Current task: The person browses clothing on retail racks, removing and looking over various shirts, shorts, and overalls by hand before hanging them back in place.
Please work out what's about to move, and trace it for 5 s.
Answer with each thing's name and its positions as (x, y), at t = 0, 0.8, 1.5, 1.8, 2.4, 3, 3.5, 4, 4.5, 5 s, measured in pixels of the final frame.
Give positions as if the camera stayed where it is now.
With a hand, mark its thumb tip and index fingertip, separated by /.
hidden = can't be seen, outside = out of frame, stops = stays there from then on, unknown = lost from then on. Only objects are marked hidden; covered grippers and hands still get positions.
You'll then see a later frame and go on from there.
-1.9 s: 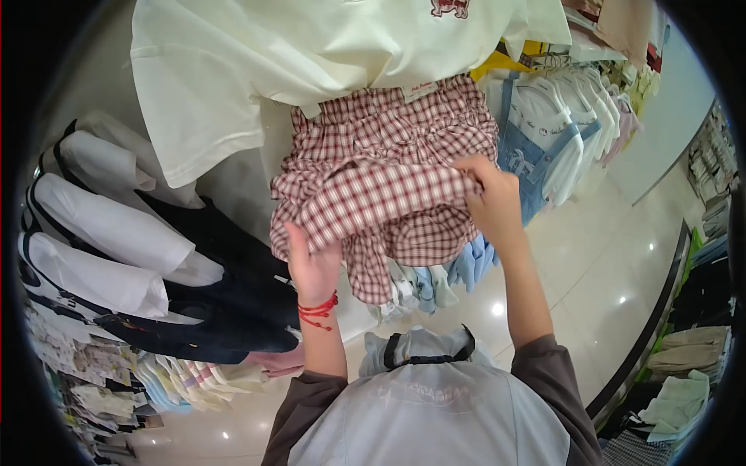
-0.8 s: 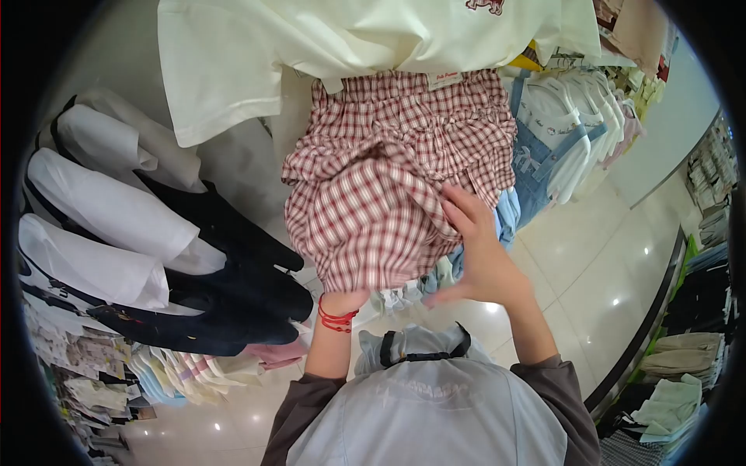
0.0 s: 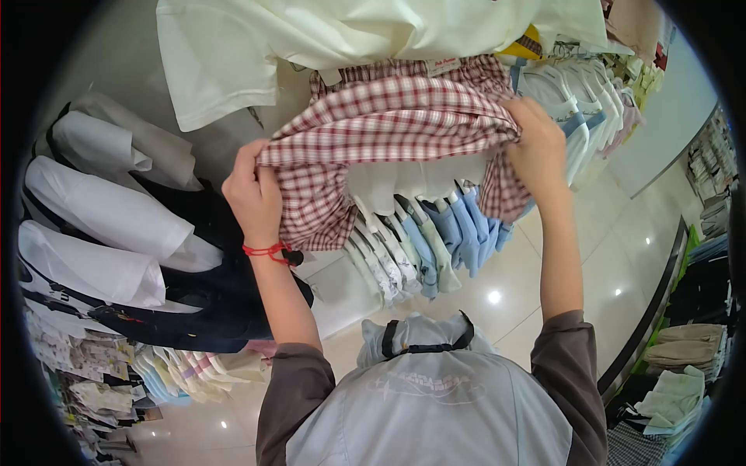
red plaid ruffled skirt: (390, 134) (402, 154) (409, 144) (394, 156) (404, 151) (420, 146) (411, 143) (428, 153) stops
left hand: (259, 161)/(264, 141) (368, 216)/(354, 193) (352, 220)/(388, 174) (353, 234)/(354, 215) (332, 157)/(293, 131) (343, 197)/(335, 190) (347, 242)/(336, 236) (470, 232)/(449, 215) (468, 244)/(439, 232) (458, 244)/(441, 239)
right hand: (516, 138)/(502, 104) (509, 140)/(506, 101) (465, 220)/(484, 212) (469, 213)/(470, 207) (486, 126)/(489, 117) (489, 171)/(483, 154) (485, 172)/(482, 170) (497, 223)/(496, 226) (513, 229)/(513, 219) (516, 227)/(517, 205)

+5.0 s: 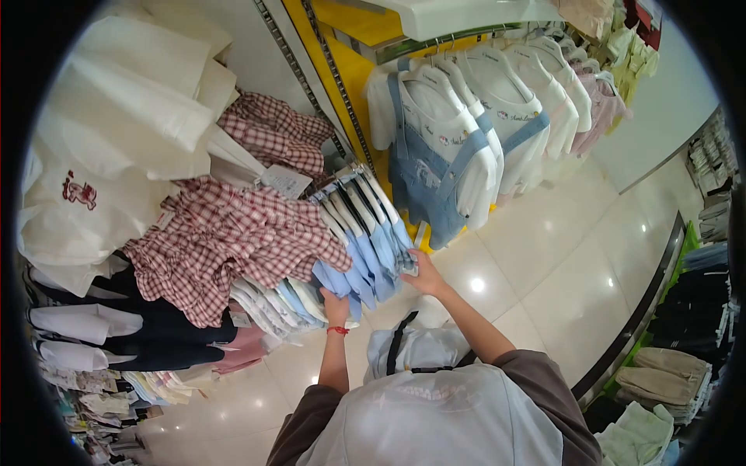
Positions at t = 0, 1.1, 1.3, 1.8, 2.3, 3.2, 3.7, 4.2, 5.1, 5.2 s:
denim overalls with white T-shirt on hanger: (434, 161) (446, 152) (438, 165) (435, 167) (440, 157) (433, 165) (437, 164) (436, 165) (431, 171) (431, 170)
left hand: (344, 290)/(327, 285) (470, 190)/(462, 178) (456, 207)/(447, 195) (445, 216)/(445, 218) (408, 183)/(406, 180) (399, 177)/(405, 177) (434, 192)/(444, 190) (439, 201)/(442, 202) (392, 204)/(391, 212) (392, 204)/(391, 213)
right hand: (401, 277)/(409, 249) (460, 206)/(468, 186) (452, 224)/(452, 213) (445, 207)/(442, 203) (459, 191)/(455, 198) (467, 208)/(462, 204) (447, 198)/(446, 192) (445, 200)/(448, 197) (472, 196)/(483, 178) (470, 182)/(482, 163)

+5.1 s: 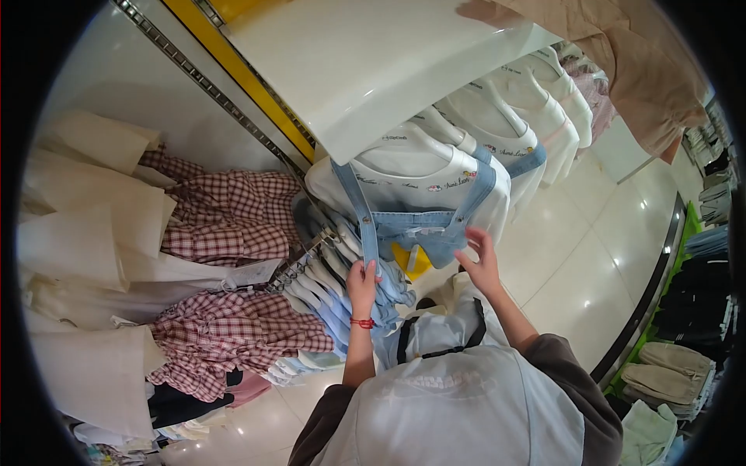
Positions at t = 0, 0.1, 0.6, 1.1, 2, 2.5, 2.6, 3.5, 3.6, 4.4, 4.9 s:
left hand: (372, 262)/(372, 269) (372, 262)/(372, 270) (430, 258)/(418, 248) (428, 264)/(429, 263) (423, 274)/(419, 273) (428, 272)/(426, 270) (428, 272)/(426, 270) (432, 270)/(430, 266) (432, 270)/(430, 266) (412, 254)/(415, 251) (419, 234)/(412, 210)
right hand: (457, 252)/(470, 230) (453, 240)/(467, 215) (452, 245)/(447, 243) (441, 262)/(438, 257) (431, 270)/(432, 261) (433, 276)/(437, 268) (434, 276)/(438, 268) (438, 273)/(436, 263) (438, 273)/(435, 261) (466, 252)/(464, 249) (452, 266)/(450, 264)

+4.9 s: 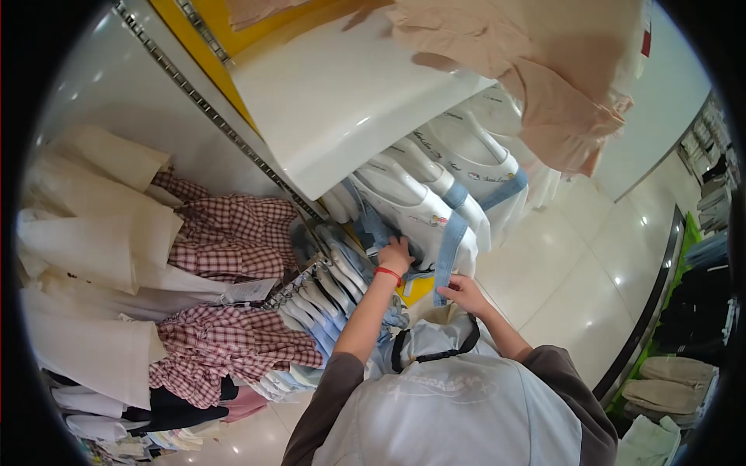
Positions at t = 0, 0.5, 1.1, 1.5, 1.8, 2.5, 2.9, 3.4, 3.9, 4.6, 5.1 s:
denim overalls with white T-shirt on hanger: (411, 233) (407, 239) (413, 247) (411, 248) (412, 247) stops
left hand: (409, 259)/(403, 236) (395, 266)/(391, 261) (420, 305)/(417, 297) (432, 303)/(427, 293) (430, 303)/(425, 295) (426, 297)/(424, 291) (426, 298)/(421, 294) (420, 296)/(422, 294) (420, 293)/(414, 292) (417, 296)/(415, 291) (421, 301)/(414, 297)
right hand: (438, 289)/(437, 288) (434, 294)/(430, 290) (441, 301)/(438, 295) (434, 315)/(429, 298) (440, 294)/(436, 287) (439, 295)/(435, 287) (434, 297)/(433, 288) (435, 296)/(433, 288) (435, 293)/(442, 290) (430, 294)/(444, 293) (429, 296)/(440, 294)

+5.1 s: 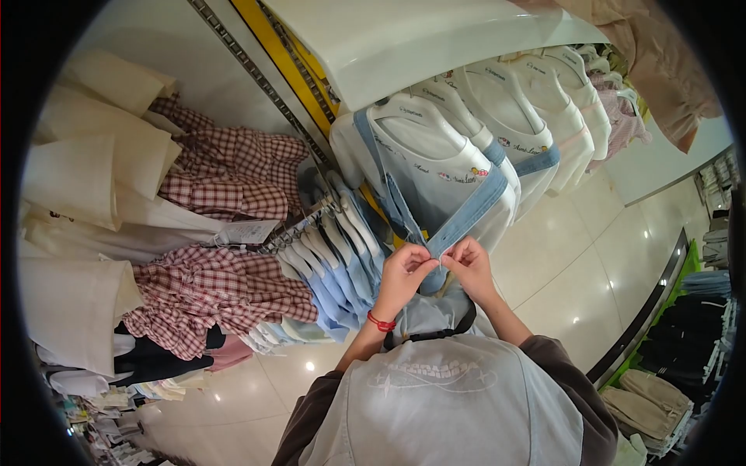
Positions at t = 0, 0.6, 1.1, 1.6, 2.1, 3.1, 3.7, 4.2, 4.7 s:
left hand: (434, 263)/(427, 258) (431, 262)/(428, 257) (434, 252)/(430, 251) (443, 249)/(438, 242) (390, 171)/(374, 154) (402, 236)/(401, 234) (400, 237)/(397, 239) (404, 239)/(404, 235) (407, 241)/(407, 234)
right hand: (443, 258)/(456, 258) (441, 257)/(444, 250) (447, 254)/(449, 234) (442, 250)/(451, 232) (474, 230)/(477, 223) (414, 232)/(415, 227) (409, 231)/(413, 228) (414, 229)/(414, 221) (416, 234)/(417, 227)

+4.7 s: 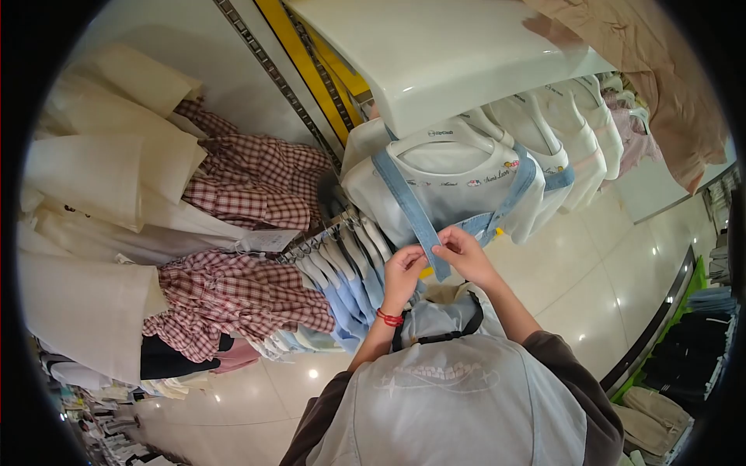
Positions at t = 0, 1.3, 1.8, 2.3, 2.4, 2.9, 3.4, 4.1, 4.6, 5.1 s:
denim overalls with white T-shirt on hanger: (445, 203) (443, 206) (442, 208) (442, 207) (442, 207) (442, 208) (444, 211) (444, 209) (437, 209) (455, 214)
left hand: (425, 256)/(425, 249) (429, 260)/(426, 257) (426, 260)/(419, 264) (426, 261)/(414, 254) (426, 261)/(414, 254) (425, 265)/(413, 262) (428, 270)/(415, 270) (419, 276)/(407, 259) (400, 266)/(396, 254) (400, 264)/(395, 253)
right hand: (435, 250)/(435, 243) (437, 255)/(435, 250) (435, 257)/(432, 252) (435, 255)/(431, 252) (435, 255)/(433, 249) (435, 259)/(441, 256) (442, 266)/(445, 259) (505, 231)/(507, 226) (475, 163)/(478, 141) (491, 156)/(499, 141)

